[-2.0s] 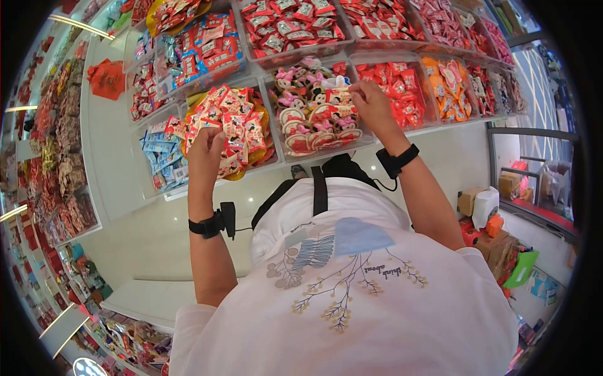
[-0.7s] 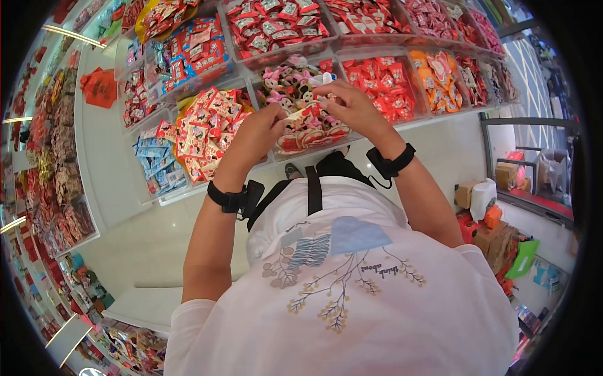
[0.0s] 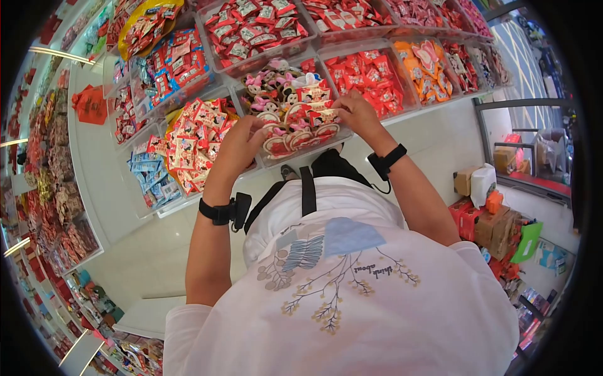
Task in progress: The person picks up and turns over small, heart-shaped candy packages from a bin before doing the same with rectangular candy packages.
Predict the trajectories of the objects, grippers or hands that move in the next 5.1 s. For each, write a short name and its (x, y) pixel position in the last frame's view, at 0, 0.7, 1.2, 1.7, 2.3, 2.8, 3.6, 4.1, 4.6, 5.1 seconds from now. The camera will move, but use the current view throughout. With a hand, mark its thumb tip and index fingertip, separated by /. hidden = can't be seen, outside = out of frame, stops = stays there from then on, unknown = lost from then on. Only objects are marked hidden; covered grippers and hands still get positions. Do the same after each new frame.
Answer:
red and cream cartoon candy packet: hidden hidden hidden hidden (221, 129) (273, 135) (279, 133) (266, 126) (254, 104) (265, 112)
left hand: (265, 131)/(262, 125) (225, 146)/(224, 143) (222, 145)/(211, 134) (243, 139)/(223, 124) (227, 129)/(226, 137) (257, 129)/(258, 136) (261, 124)/(259, 138) (239, 114)/(244, 133) (210, 99)/(220, 129) (214, 110)/(222, 135)
right hand: (338, 112)/(336, 108) (337, 107)/(335, 102) (324, 102)/(324, 99) (327, 109)/(327, 107) (303, 117)/(302, 115) (287, 131)/(285, 131) (291, 126)/(295, 132) (286, 114)/(291, 128) (288, 104)/(294, 121) (301, 115)/(311, 126)

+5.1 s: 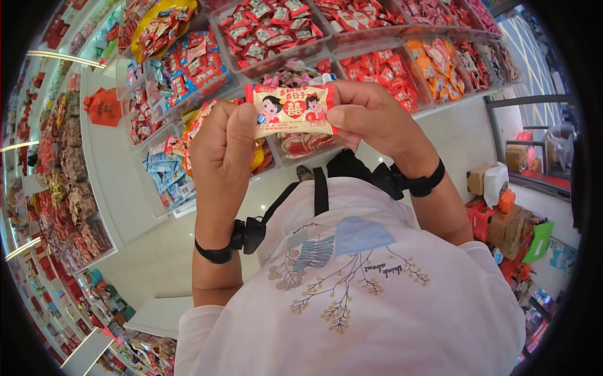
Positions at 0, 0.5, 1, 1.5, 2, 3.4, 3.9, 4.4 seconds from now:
red and cream cartoon candy packet: (292, 110) (296, 113) (303, 115) (313, 115) (352, 106) (334, 119) hidden hidden
red and cream cartoon candy packet: hidden hidden hidden hidden hidden hidden (221, 179) (282, 146)
left hand: (242, 108)/(248, 133) (247, 109)/(255, 132) (257, 113)/(260, 133) (284, 120)/(277, 126) (253, 121)/(252, 120) (208, 167)/(202, 166) (213, 187)/(209, 185) (265, 146)/(264, 146)
right hand: (327, 113)/(336, 124) (334, 120)/(344, 129) (335, 125)/(341, 132) (325, 124)/(316, 114) (357, 113)/(359, 107) (347, 124)/(348, 118) (317, 124)/(315, 121) (291, 142)/(287, 139)

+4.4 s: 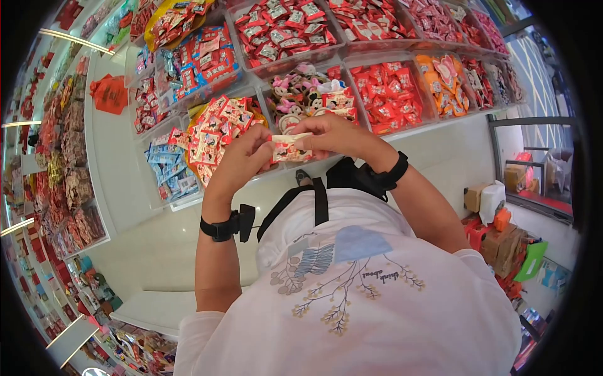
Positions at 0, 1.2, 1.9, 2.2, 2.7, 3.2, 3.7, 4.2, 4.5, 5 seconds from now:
red and cream cartoon candy packet: (289, 147) (293, 101) (285, 100) (286, 106) (288, 118) (288, 118) hidden hidden hidden hidden
red and cream cartoon candy packet: hidden hidden hidden hidden hidden (206, 142) (259, 127) (301, 108) (288, 119) (287, 120)
left hand: (272, 145)/(271, 145) (283, 110)/(283, 101) (280, 115)/(281, 111) (281, 118)/(281, 114) (207, 130)/(197, 121) (212, 148)/(199, 138) (249, 125)/(248, 121) (217, 135)/(221, 135) (212, 151)/(215, 150) (209, 157)/(203, 154)
right hand: (298, 144)/(294, 140) (338, 113)/(335, 115) (349, 114)/(345, 117) (344, 114)/(341, 118) (328, 116)/(325, 118) (314, 124)/(311, 125) (276, 128)/(273, 126) (312, 106)/(312, 105) (305, 118)/(303, 114) (304, 120)/(305, 115)

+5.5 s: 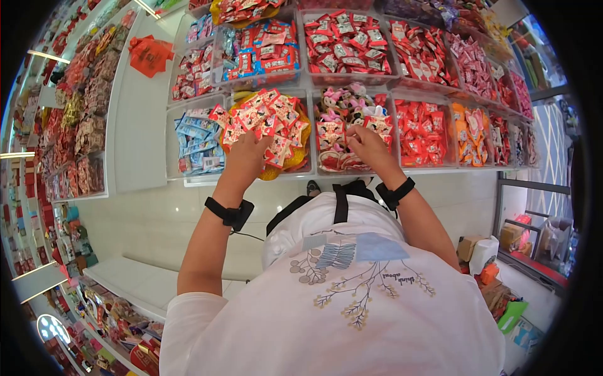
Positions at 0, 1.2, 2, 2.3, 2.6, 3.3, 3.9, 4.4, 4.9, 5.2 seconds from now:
red and cream cartoon candy packet: (264, 140) (342, 137) (336, 130) (332, 142) stops
red and cream cartoon candy packet: hidden hidden hidden hidden hidden (326, 130) (339, 151) (339, 153) (331, 155) (330, 155)
left hand: (257, 156)/(269, 141) (339, 144)/(333, 140) (333, 144)/(337, 136) (301, 113)/(298, 99) (259, 119)/(253, 102) (320, 129)/(309, 120) (326, 137)/(325, 140) (308, 137)/(309, 138) (298, 153)/(298, 153) (303, 158)/(301, 158)
right hand: (349, 139)/(350, 137) (350, 139)/(347, 138) (368, 142)/(365, 140) (368, 142)/(363, 139) (363, 142)/(358, 139) (337, 147)/(337, 139) (350, 149)/(350, 148) (354, 148)/(354, 145) (340, 153)/(338, 151) (340, 156)/(339, 154)

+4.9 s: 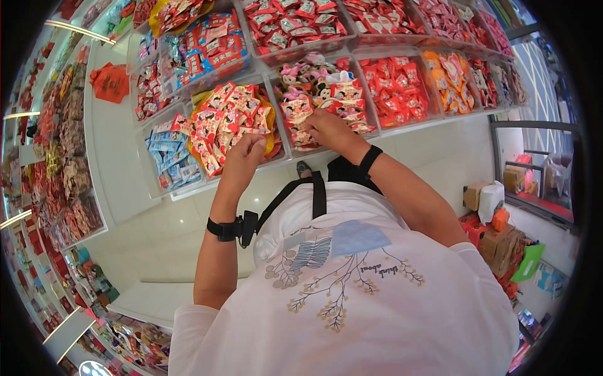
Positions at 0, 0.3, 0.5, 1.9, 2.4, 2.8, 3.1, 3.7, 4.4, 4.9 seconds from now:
red and cream cartoon candy packet: hidden hidden hidden (323, 131) (315, 137) (307, 140) stops
red and cream cartoon candy packet: hidden hidden hidden hidden hidden hidden hidden (206, 156) (227, 140) (317, 132)
left hand: (263, 142)/(264, 142) (268, 146)/(268, 146) (219, 147)/(219, 141) (315, 138)/(318, 129) (311, 141)/(317, 130) (266, 131)/(261, 123) (210, 155)/(195, 156) (214, 161)/(202, 159) (224, 147)/(220, 136) (300, 138)/(306, 118)
right hand: (311, 130)/(309, 128) (312, 133)/(311, 131) (316, 124)/(316, 121) (341, 127)/(340, 125) (339, 127)/(338, 125) (337, 122)/(335, 121) (325, 123)/(324, 122) (326, 126)/(325, 126) (304, 112)/(300, 127) (319, 116)/(310, 114)

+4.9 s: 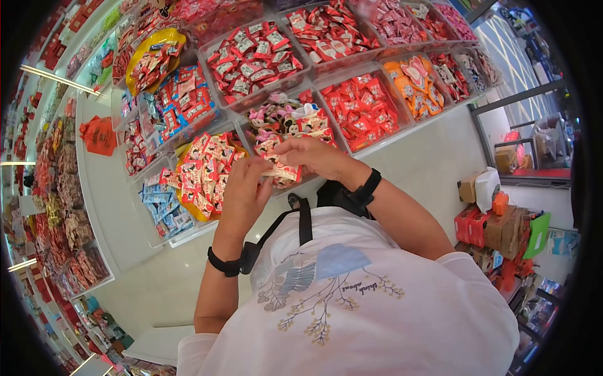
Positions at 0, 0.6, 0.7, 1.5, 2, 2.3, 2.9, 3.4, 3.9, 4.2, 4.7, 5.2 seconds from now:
red and cream cartoon candy packet: (283, 172) (274, 168) (272, 166) (271, 154) (258, 162) (252, 170) (248, 179) (238, 195) (259, 193) (266, 197) (252, 190) (245, 188)
left hand: (268, 180)/(268, 162) (255, 160)/(262, 166) (255, 158)/(262, 165) (269, 157)/(269, 154) (248, 160)/(252, 161) (241, 167)/(246, 170) (238, 175)/(240, 182) (225, 192)/(231, 195) (246, 185)/(254, 188) (253, 184)/(268, 184) (236, 172)/(254, 172) (229, 171)/(244, 168)
right hand: (283, 157)/(276, 156) (279, 166)/(277, 164) (279, 166)/(278, 165) (292, 154)/(290, 153) (323, 131)/(320, 128) (333, 124)/(330, 123) (334, 121)/(331, 123) (332, 119)/(329, 124) (331, 119)/(329, 125) (332, 119)/(329, 124) (334, 112)/(328, 122) (336, 110)/(329, 118)

